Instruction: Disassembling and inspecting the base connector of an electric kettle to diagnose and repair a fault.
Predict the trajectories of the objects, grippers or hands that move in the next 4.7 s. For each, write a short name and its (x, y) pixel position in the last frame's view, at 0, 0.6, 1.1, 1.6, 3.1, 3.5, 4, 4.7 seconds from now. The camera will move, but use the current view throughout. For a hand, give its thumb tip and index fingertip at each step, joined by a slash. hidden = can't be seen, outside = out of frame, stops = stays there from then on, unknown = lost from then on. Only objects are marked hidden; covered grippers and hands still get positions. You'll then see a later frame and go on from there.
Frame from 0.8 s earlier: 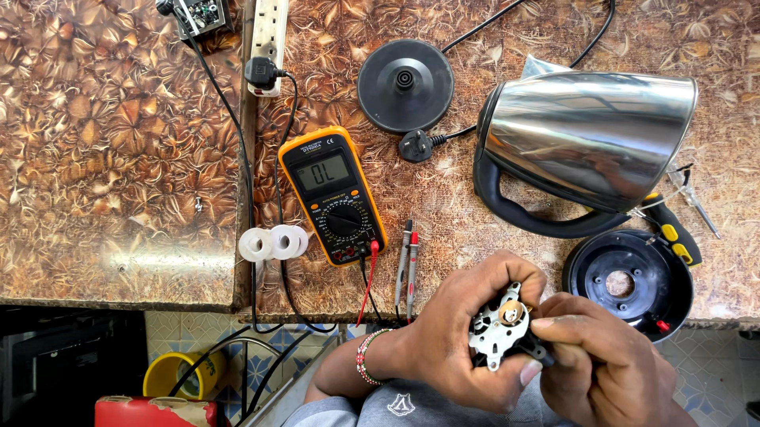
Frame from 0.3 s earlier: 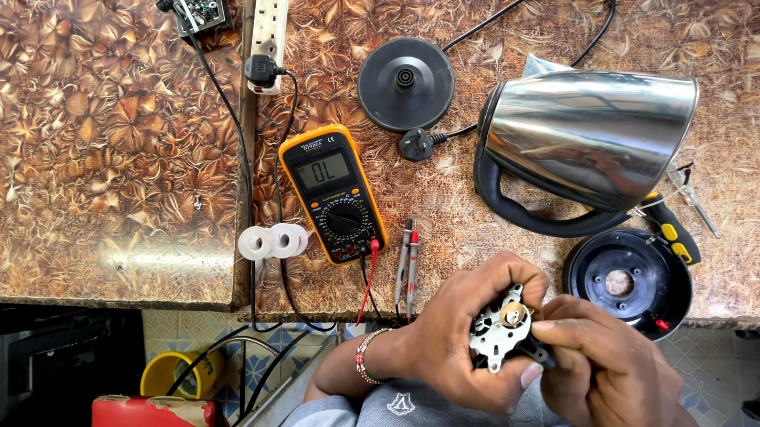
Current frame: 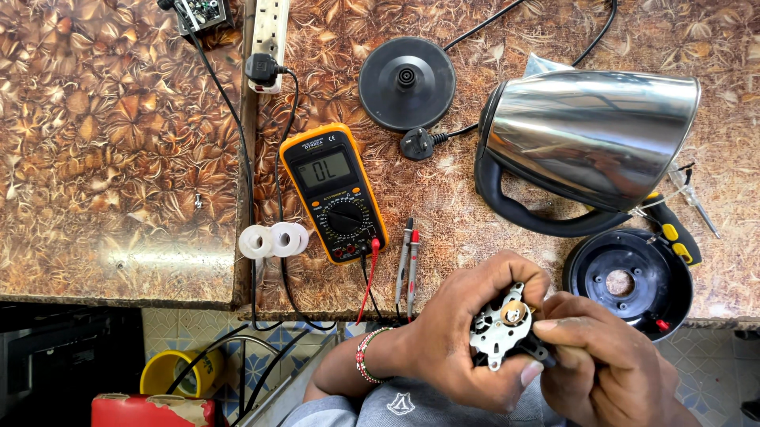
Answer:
kettle base connector with metal plate: (505, 327) (509, 333) (510, 330) (510, 328) (422, 279) (460, 272) (470, 277) (498, 225)
left hand: (532, 370)/(533, 305) (538, 372)/(541, 312) (538, 370)/(539, 308) (537, 367)/(540, 307) (446, 293)/(435, 253) (475, 302)/(468, 232) (479, 304)/(469, 226) (491, 250)/(484, 214)
right hand: (566, 351)/(541, 322) (570, 361)/(545, 328) (571, 356)/(541, 325) (567, 354)/(544, 323) (527, 267)/(518, 256) (488, 255)/(492, 243) (487, 282)/(489, 253) (500, 241)/(523, 226)

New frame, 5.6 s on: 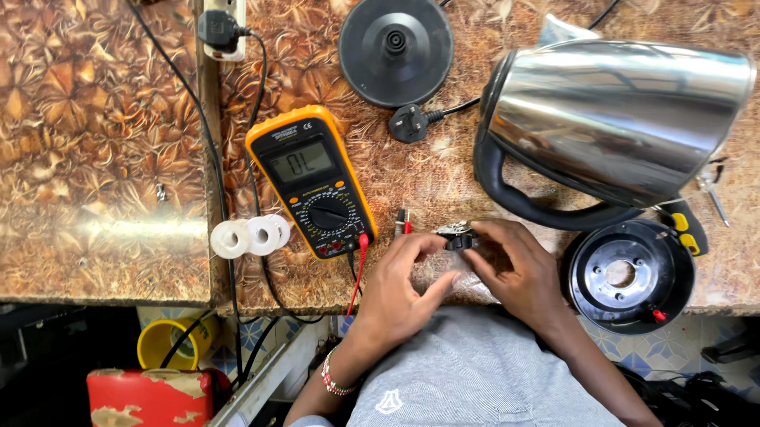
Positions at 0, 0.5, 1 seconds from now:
kettle base connector with metal plate: (457, 236) (434, 246) (432, 247)
left hand: (459, 275)/(444, 242) (431, 284)/(418, 256) (429, 287)/(414, 259)
right hand: (464, 249)/(474, 224) (451, 259)/(452, 225) (445, 271)/(454, 218)

